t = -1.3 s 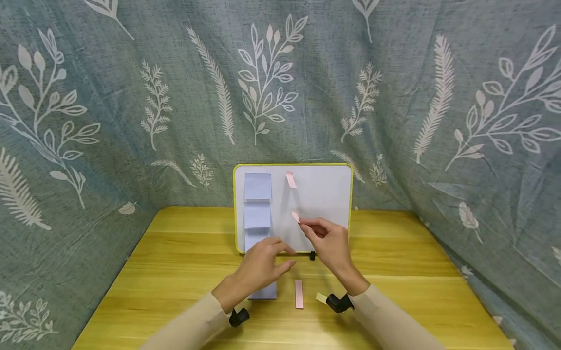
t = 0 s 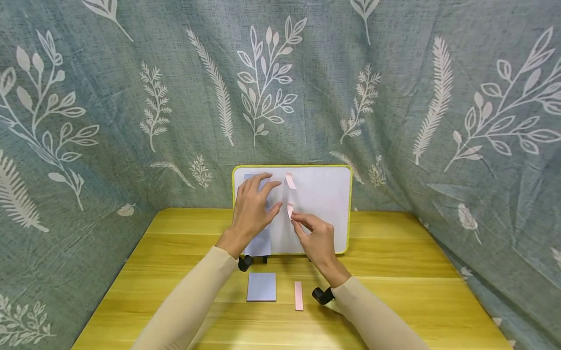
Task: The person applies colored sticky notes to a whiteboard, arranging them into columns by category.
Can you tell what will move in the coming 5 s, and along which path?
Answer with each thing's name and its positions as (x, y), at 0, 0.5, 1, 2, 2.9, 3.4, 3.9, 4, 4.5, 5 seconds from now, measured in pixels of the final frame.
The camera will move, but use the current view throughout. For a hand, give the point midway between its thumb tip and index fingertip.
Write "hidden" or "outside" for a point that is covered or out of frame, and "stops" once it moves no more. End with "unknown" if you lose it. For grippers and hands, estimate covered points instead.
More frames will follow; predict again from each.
left hand: (287, 193) (290, 190) (294, 189) (295, 186) (294, 183) (295, 186) (295, 189) (294, 190) (292, 193) (291, 201)
right hand: (298, 217) (297, 217) (297, 218) (295, 219) (295, 220) (295, 221) (298, 224) (299, 224) (301, 228) (304, 236)

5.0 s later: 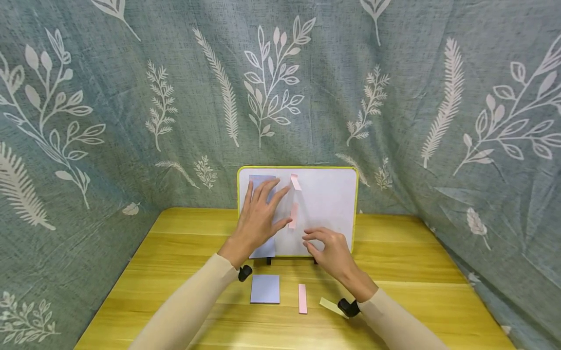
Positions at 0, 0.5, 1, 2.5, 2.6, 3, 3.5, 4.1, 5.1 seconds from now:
pink sticky note strip: hidden hidden hidden (303, 302) (303, 302) (303, 299) (303, 295) (304, 289) (305, 280)
left hand: (296, 203) (298, 219) (304, 257) (305, 297) stops
right hand: (309, 238) (310, 253) (307, 279) (306, 301) (306, 301) (309, 295) unknown

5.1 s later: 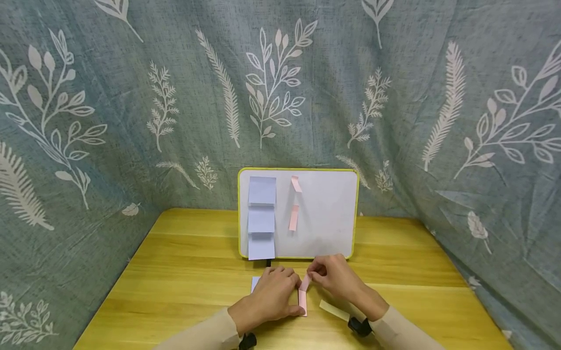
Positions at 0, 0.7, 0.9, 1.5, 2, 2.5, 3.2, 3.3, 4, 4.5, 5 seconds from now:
pink sticky note strip: (305, 282) (307, 279) (308, 275) (312, 253) (309, 240) (304, 239) (295, 242) stops
left hand: (308, 296) (308, 296) (309, 295) (309, 295) (310, 297) (309, 287) (297, 246) (296, 240) (296, 228) stops
right hand: (314, 270) (316, 265) (317, 263) (324, 247) (321, 242) (315, 244) (305, 248) (304, 247) (301, 245) stops

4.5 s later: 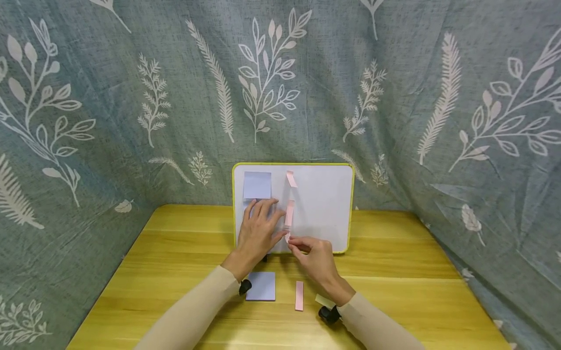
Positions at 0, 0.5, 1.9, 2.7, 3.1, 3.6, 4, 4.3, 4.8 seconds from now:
left hand: (292, 220) (293, 219) (296, 213) (295, 218) (295, 220) (295, 220) (293, 224) (293, 233) (307, 267)
right hand: (295, 241) (294, 242) (294, 245) (294, 246) (295, 247) (300, 246) (305, 249) (310, 255) (317, 279)

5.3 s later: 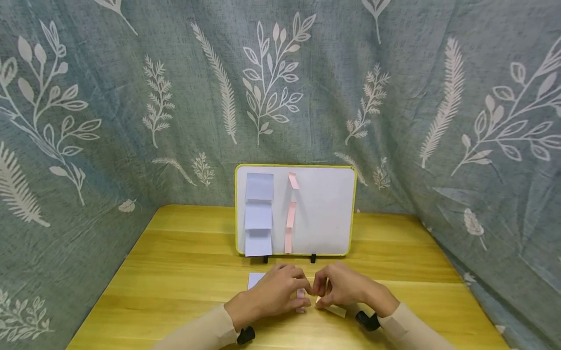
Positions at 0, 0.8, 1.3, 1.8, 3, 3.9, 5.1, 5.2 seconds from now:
narrow yellow sticky note pad: (330, 307) (323, 302) (323, 299) stops
right hand: (320, 296) (321, 283) (322, 279) (325, 284) (325, 297) stops

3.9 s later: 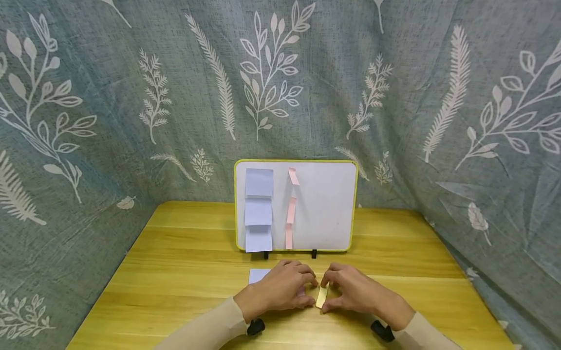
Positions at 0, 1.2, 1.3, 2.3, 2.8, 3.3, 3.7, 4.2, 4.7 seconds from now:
yellow sticky note strip: hidden hidden hidden hidden (325, 291) (325, 288) (324, 287) (324, 282) (326, 274)
right hand: (326, 293) (325, 291) (326, 292) (325, 290) (327, 285) (329, 280) (328, 281) (331, 273) (333, 263)

